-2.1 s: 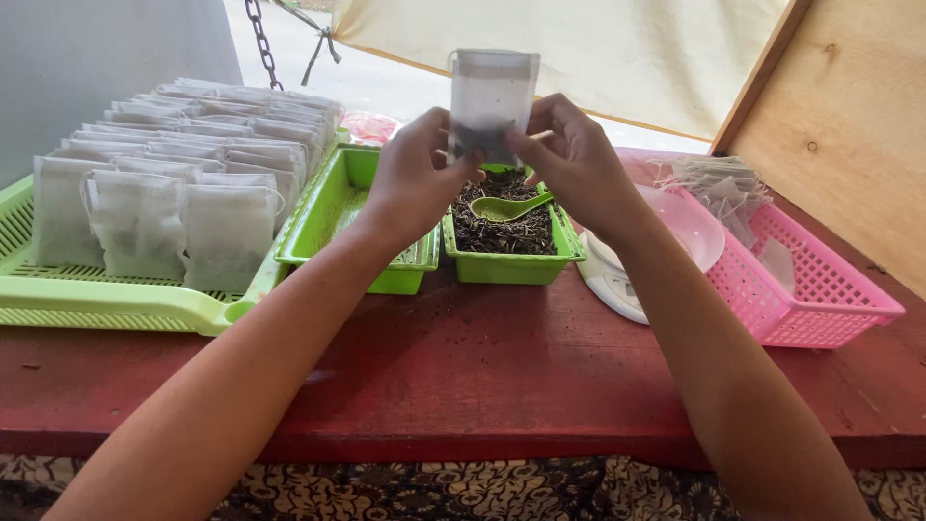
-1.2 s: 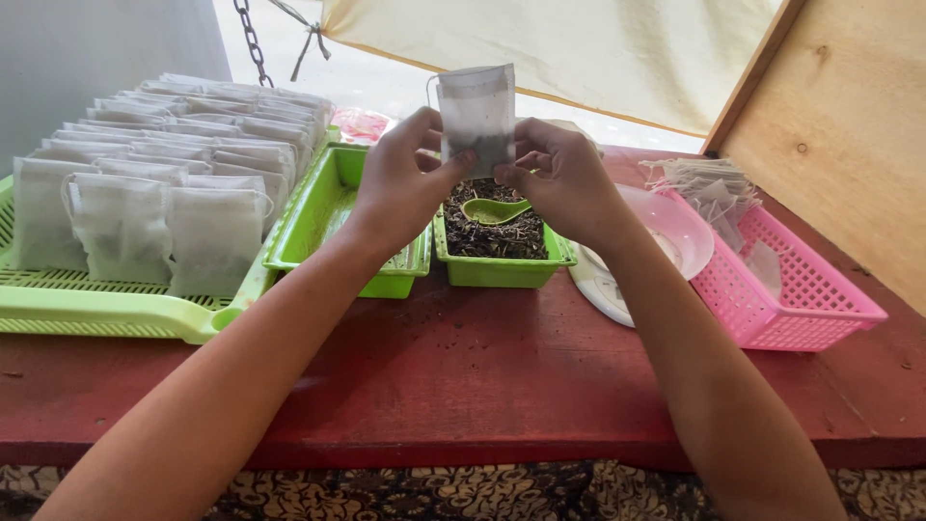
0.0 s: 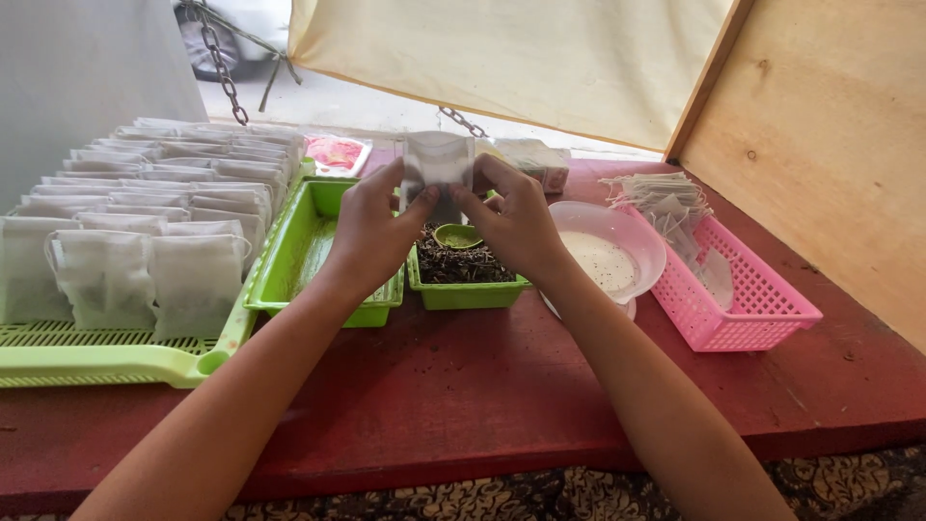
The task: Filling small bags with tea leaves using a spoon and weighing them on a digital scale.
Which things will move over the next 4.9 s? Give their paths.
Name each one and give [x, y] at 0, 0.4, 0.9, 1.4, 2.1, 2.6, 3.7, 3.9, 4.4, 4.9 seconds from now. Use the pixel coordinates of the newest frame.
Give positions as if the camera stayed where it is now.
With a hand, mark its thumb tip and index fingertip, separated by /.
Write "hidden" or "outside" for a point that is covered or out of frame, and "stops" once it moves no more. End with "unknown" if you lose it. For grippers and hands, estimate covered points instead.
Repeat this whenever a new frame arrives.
white drawstring tea bag: [438, 174] [439, 188] [437, 193] [433, 196] [436, 203] [431, 205] [435, 209] [436, 196] [439, 184] [454, 187]
left hand: [432, 187]/[427, 181] [432, 192]/[425, 181] [433, 193]/[420, 160] [443, 195]/[422, 165] [433, 197]/[428, 183] [434, 194]/[420, 169] [427, 193]/[417, 179] [435, 193]/[427, 177] [452, 197]/[434, 179] [455, 198]/[447, 198]
right hand: [451, 190]/[462, 194] [448, 193]/[457, 195] [446, 193]/[450, 190] [441, 196]/[444, 189] [446, 201]/[449, 182] [440, 201]/[446, 179] [443, 200]/[441, 189] [446, 186]/[446, 178] [446, 192]/[451, 182] [478, 194]/[487, 186]

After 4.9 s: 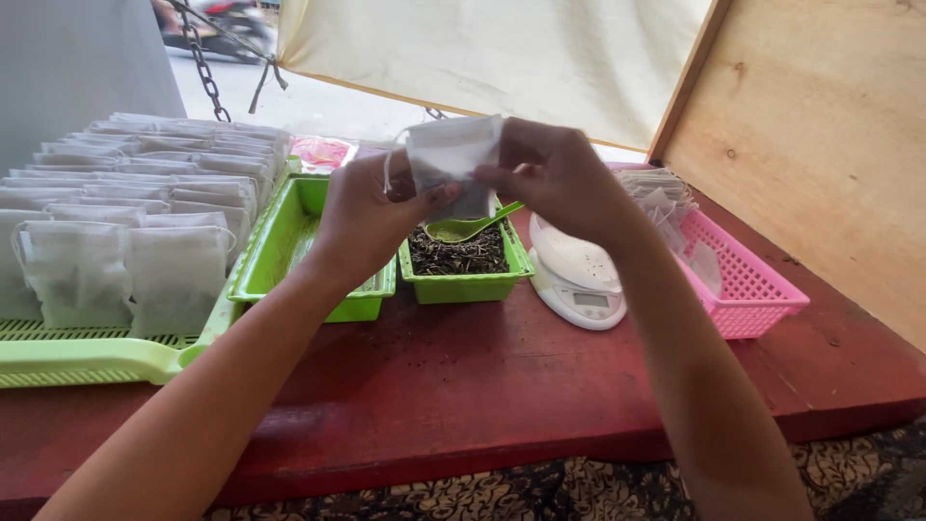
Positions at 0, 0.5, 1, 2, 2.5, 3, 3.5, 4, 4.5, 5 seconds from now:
white drawstring tea bag: [454, 165] [546, 182] [608, 218] [596, 243] stops
left hand: [453, 181]/[444, 182] [537, 198]/[520, 193] [599, 195]/[581, 204] [562, 178]/[526, 190] [558, 174]/[528, 196] [588, 189]/[563, 197] [590, 188]/[563, 202] [575, 167]/[544, 192] [575, 169]/[553, 193] [591, 178]/[567, 206]
right hand: [477, 175]/[485, 168] [575, 212]/[608, 173] [623, 219]/[619, 204] [655, 193]/[636, 202] [646, 190]/[630, 205] [639, 185]/[604, 212] [639, 181]/[612, 225] stops

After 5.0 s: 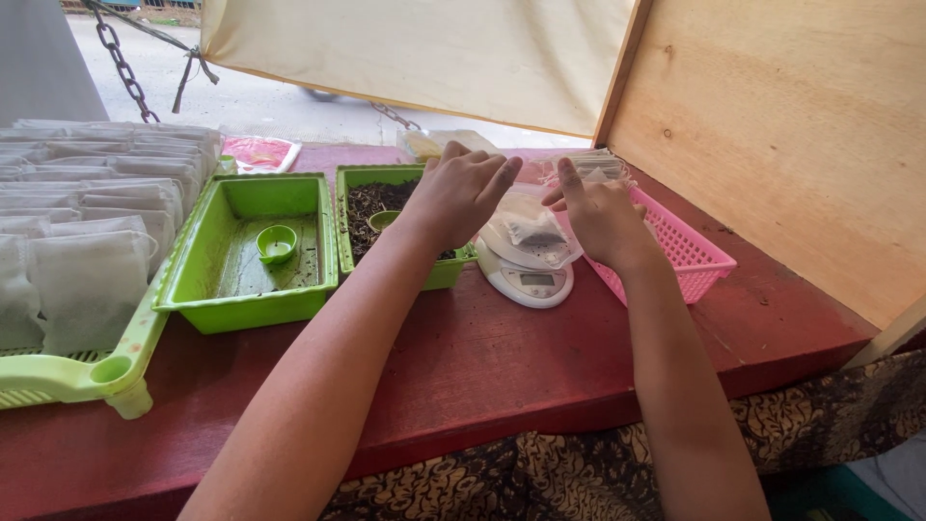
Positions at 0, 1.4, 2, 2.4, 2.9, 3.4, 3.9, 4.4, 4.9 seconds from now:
white drawstring tea bag: [532, 226] [524, 194] [536, 154] [316, 171] outside outside outside hidden hidden
left hand: [519, 160]/[503, 191] [517, 185]/[509, 186] [524, 155]/[510, 99] [307, 151]/[310, 121] outside outside outside outside [634, 194]/[632, 203]
right hand: [566, 160]/[543, 210] [544, 204]/[550, 182] [538, 152]/[539, 141] [336, 165]/[355, 163] outside outside outside [444, 167]/[426, 153] [638, 242]/[631, 231]

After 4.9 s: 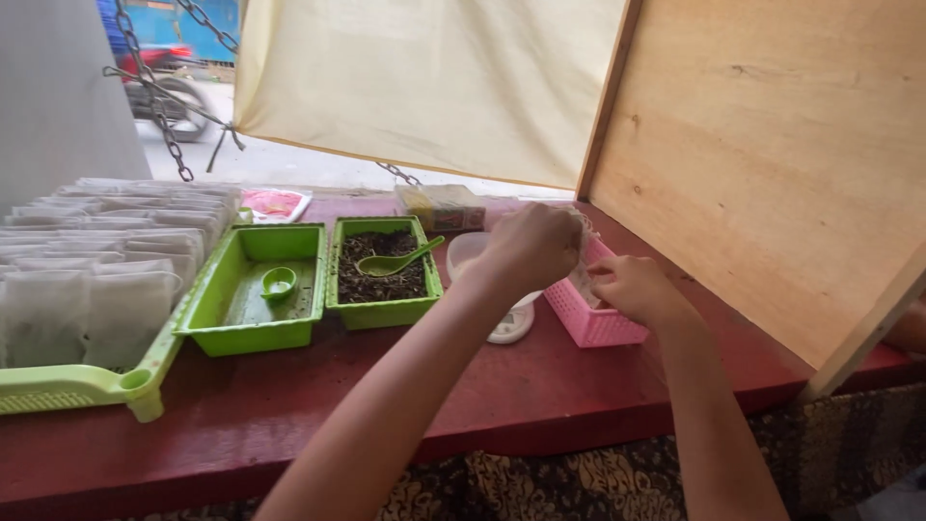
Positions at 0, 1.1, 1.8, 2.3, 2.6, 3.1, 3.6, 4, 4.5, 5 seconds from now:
white drawstring tea bag: hidden [586, 227] [358, 190] [355, 248] [360, 255] [351, 235] [357, 239] [363, 235] [359, 229] [359, 254]
left hand: [576, 245]/[577, 252] [565, 219]/[575, 227] [318, 195]/[315, 168] [357, 247]/[360, 210] [348, 238]/[352, 237] [358, 242]/[341, 237] [356, 236]/[347, 228] [350, 270]/[357, 199] [365, 284]/[360, 204] [373, 277]/[363, 231]
right hand: [592, 285]/[589, 275] [593, 274]/[602, 240] [383, 202]/[392, 144] [361, 257]/[373, 223] [356, 249]/[375, 236] [370, 231]/[363, 224] [376, 239]/[370, 225] [372, 241]/[368, 225] [370, 240]/[372, 233] [363, 254]/[363, 245]

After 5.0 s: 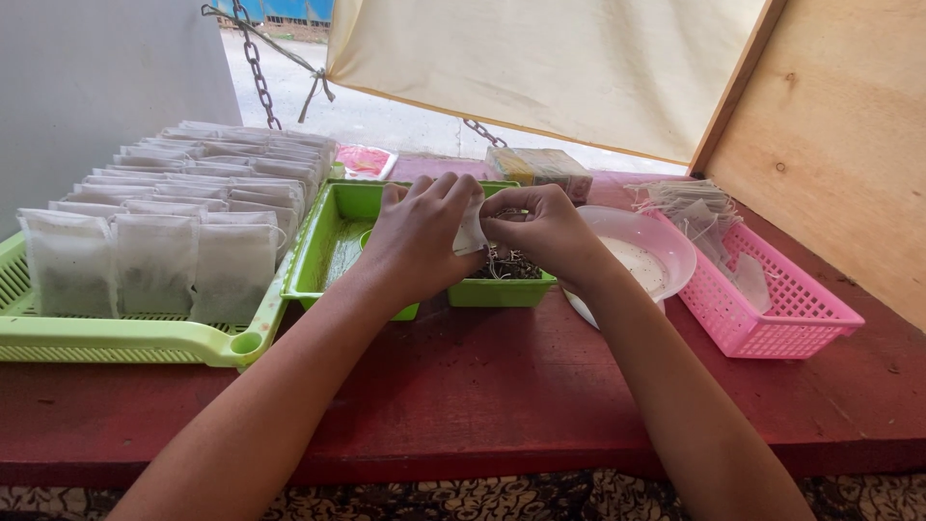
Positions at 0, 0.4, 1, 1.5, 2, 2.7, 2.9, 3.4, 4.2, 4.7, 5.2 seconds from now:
white drawstring tea bag: [469, 226] [467, 218] [456, 208] [452, 204] [430, 187] [434, 189] [435, 190] [439, 194] [442, 196] stops
green plastic spoon: [498, 235] [498, 235] [499, 222] [498, 204] [483, 211] [489, 245] [489, 245] [493, 246] [494, 244] [493, 242] [499, 236]
left hand: [483, 254]/[476, 199] [473, 237]/[468, 198] [461, 225]/[451, 187] [458, 220]/[447, 186] [443, 201]/[424, 171] [444, 206]/[429, 172] [445, 207]/[431, 173] [449, 210]/[434, 175] [448, 212]/[435, 178] [449, 214]/[437, 183] [451, 219]/[440, 189]
right hand: [474, 226]/[473, 215] [496, 199]/[493, 196] [531, 219]/[530, 212] [527, 189]/[517, 182] [532, 193]/[522, 181] [525, 215]/[510, 212] [523, 217]/[509, 213] [509, 225]/[499, 217] [508, 243]/[498, 235] [506, 242]/[499, 237] [513, 233]/[505, 223]

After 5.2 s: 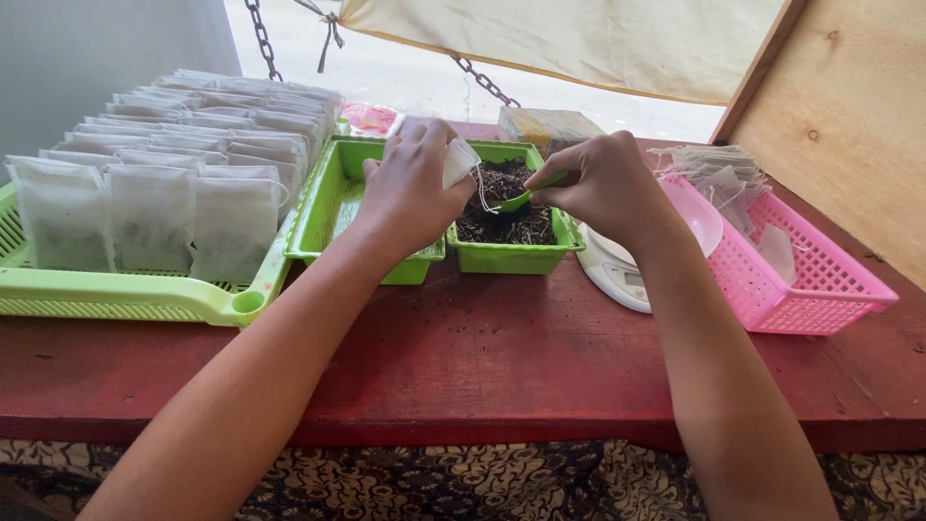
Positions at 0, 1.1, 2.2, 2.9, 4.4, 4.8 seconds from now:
white drawstring tea bag: [459, 161] [464, 175] [477, 189] [486, 189] [478, 175] [475, 169]
green plastic spoon: [517, 200] [528, 165] [526, 181] [514, 173] [521, 133] [541, 95]
left hand: [466, 180]/[454, 147] [470, 197]/[457, 173] [492, 213]/[477, 181] [503, 210]/[503, 168] [520, 189]/[513, 167] [513, 177]/[505, 163]
right hand: [532, 196]/[524, 186] [566, 170]/[557, 150] [543, 187]/[538, 166] [531, 169]/[526, 149] [563, 112]/[555, 118] [603, 91]/[591, 89]

